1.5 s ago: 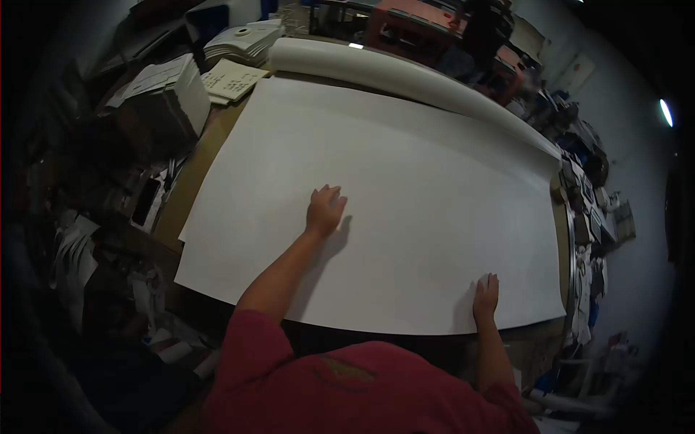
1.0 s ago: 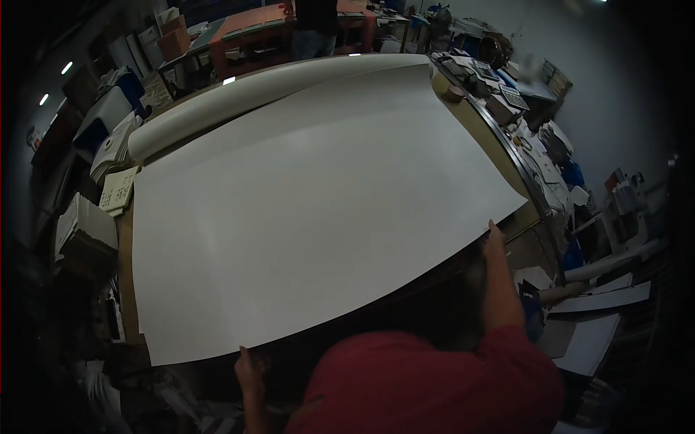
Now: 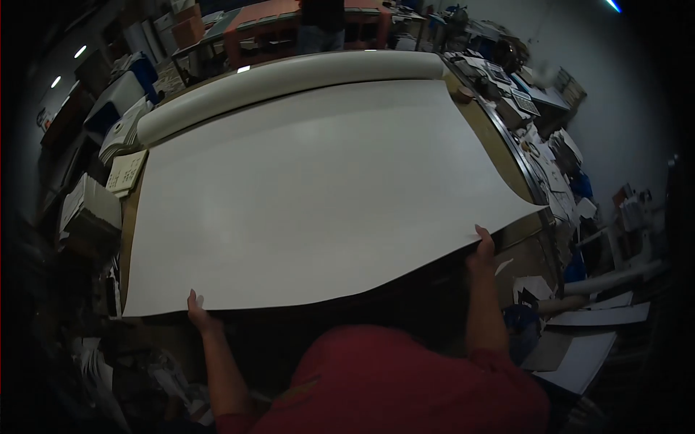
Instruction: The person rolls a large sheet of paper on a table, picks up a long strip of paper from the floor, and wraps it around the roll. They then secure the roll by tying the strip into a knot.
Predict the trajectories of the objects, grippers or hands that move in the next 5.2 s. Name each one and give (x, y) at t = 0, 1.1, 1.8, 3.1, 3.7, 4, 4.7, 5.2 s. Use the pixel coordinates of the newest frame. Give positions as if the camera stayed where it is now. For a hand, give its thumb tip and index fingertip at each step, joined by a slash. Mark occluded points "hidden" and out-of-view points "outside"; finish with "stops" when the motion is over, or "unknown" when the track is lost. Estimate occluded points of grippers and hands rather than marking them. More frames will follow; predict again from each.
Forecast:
large white paper sheet: (315, 190) (299, 186) (318, 194) (325, 180) (326, 184) (312, 201) (298, 194) (308, 224)
large white paper roll: (288, 78) (288, 78) (288, 78) (288, 78) (288, 78) (293, 83) (273, 97) (278, 107)
left hand: (192, 290)/(200, 281) (175, 283)/(181, 276) (198, 294)/(208, 286) unknown
right hand: (477, 225)/(471, 221) (480, 219)/(469, 212) (480, 236)/(469, 232) (469, 207)/(460, 205) (470, 217)/(461, 214) (473, 241)/(465, 237) (472, 231)/(463, 224) (469, 268)/(463, 264)

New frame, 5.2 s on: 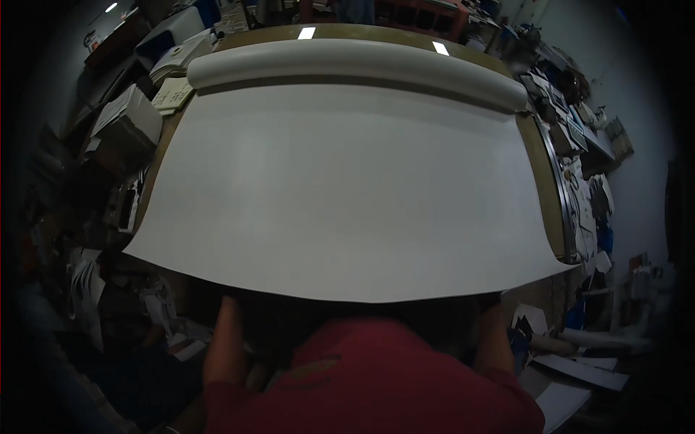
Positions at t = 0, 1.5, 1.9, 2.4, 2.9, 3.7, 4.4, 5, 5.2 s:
large white paper sheet: (347, 184) (315, 164) (315, 164) (315, 164) (315, 164) (344, 176) (367, 158) (358, 157) (334, 155)
large white paper roll: (358, 61) hidden (348, 51) (362, 40) stops

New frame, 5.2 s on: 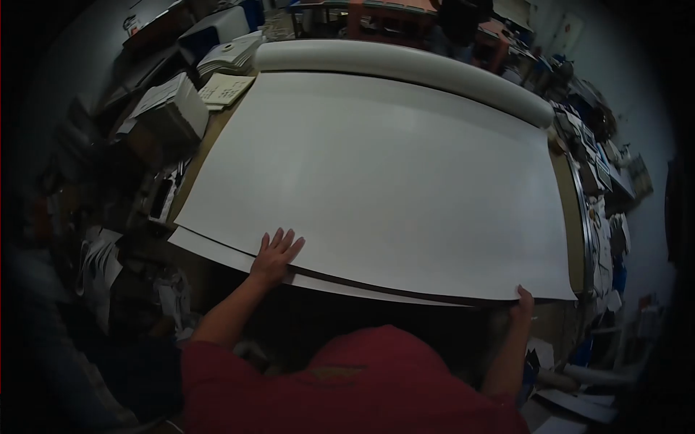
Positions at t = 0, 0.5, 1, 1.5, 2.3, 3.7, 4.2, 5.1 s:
large white paper sheet: (386, 179) (375, 175) (399, 182) (425, 197) (348, 233) stops
large white paper roll: (413, 66) (413, 66) (413, 66) (413, 66) (413, 66) (403, 82) (401, 100) (391, 140)
left hand: (283, 259)/(299, 237) (291, 262)/(301, 240) (288, 260)/(302, 239) (284, 261)/(301, 240) (391, 220)/(389, 191) (405, 184)/(401, 165) (404, 183)/(402, 163) (400, 208)/(392, 191)
right hand: (520, 284)/(514, 280) (515, 287)/(509, 284) (515, 289)/(512, 289) (514, 289)/(513, 290) (510, 242)/(515, 254) (431, 60)/(434, 62) (431, 73)/(436, 68) (434, 134)/(443, 118)

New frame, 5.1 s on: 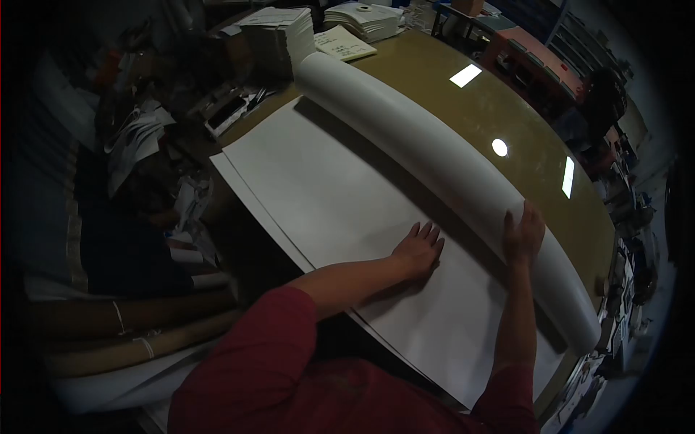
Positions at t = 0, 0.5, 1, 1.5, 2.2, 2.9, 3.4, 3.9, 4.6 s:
large white paper sheet: (375, 233) (375, 233) (419, 329) (421, 337) hidden hidden hidden hidden hidden
large white paper roll: (467, 184) (438, 207) (465, 287) (458, 280) (383, 252) (461, 315) (476, 318) (466, 309) (477, 304)
left hand: (436, 260)/(440, 239) (329, 309)/(324, 305) (353, 285)/(353, 291) (366, 291)/(375, 298) (359, 286)/(377, 290) (402, 351)/(442, 337) (459, 281)/(456, 259) (490, 279)/(464, 280) (506, 274)/(481, 283)
right hand: (511, 212)/(528, 202) (514, 238)/(513, 242) (486, 324)/(507, 316) (514, 300)/(516, 304) (465, 355)/(492, 344) (492, 366)/(512, 360) (475, 392)/(467, 371) (482, 359)/(466, 345) (504, 343)/(484, 328)

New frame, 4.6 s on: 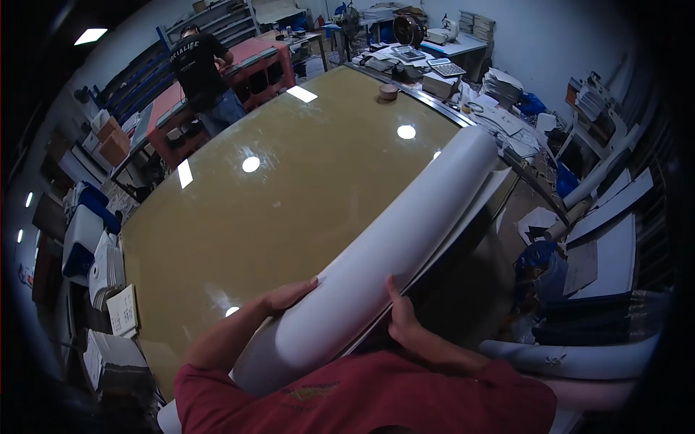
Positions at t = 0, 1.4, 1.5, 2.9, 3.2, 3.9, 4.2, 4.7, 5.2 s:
large white paper roll: (364, 271) (259, 304) (255, 315) (319, 302) stops
left hand: (316, 278)/(326, 292) (268, 316)/(233, 305) (274, 323)/(238, 315) outside outside outside unknown
right hand: (391, 278)/(377, 286) (388, 278)/(385, 258) (385, 281)/(379, 262) outside outside outside outside outside outside

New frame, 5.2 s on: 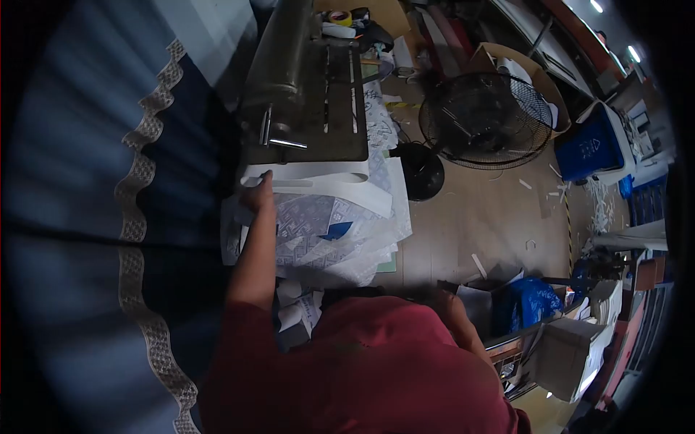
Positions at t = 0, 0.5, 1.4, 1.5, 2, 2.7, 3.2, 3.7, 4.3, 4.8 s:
long folded white paper strip: (315, 179) (307, 184) (573, 185) (562, 179) (584, 217) (578, 246) (621, 230) (634, 236) (637, 222) (653, 190)
left hand: (266, 174)/(247, 181) (248, 188)/(239, 190) (595, 172)/(584, 153) (583, 174)/(574, 160) (599, 214)/(596, 214) (548, 194)/(542, 189) (565, 190)/(561, 187) (604, 195)/(602, 194) (633, 204)/(630, 202) (640, 184)/(639, 183)
right hand: (425, 306)/(430, 302) (428, 284)/(434, 277) (585, 231)/(580, 201) (577, 224)/(571, 208) (596, 219)/(596, 220) (587, 242)/(585, 245) (629, 231)/(627, 228) (638, 235)/(637, 231) (642, 220)/(641, 220) (654, 187)/(654, 187)

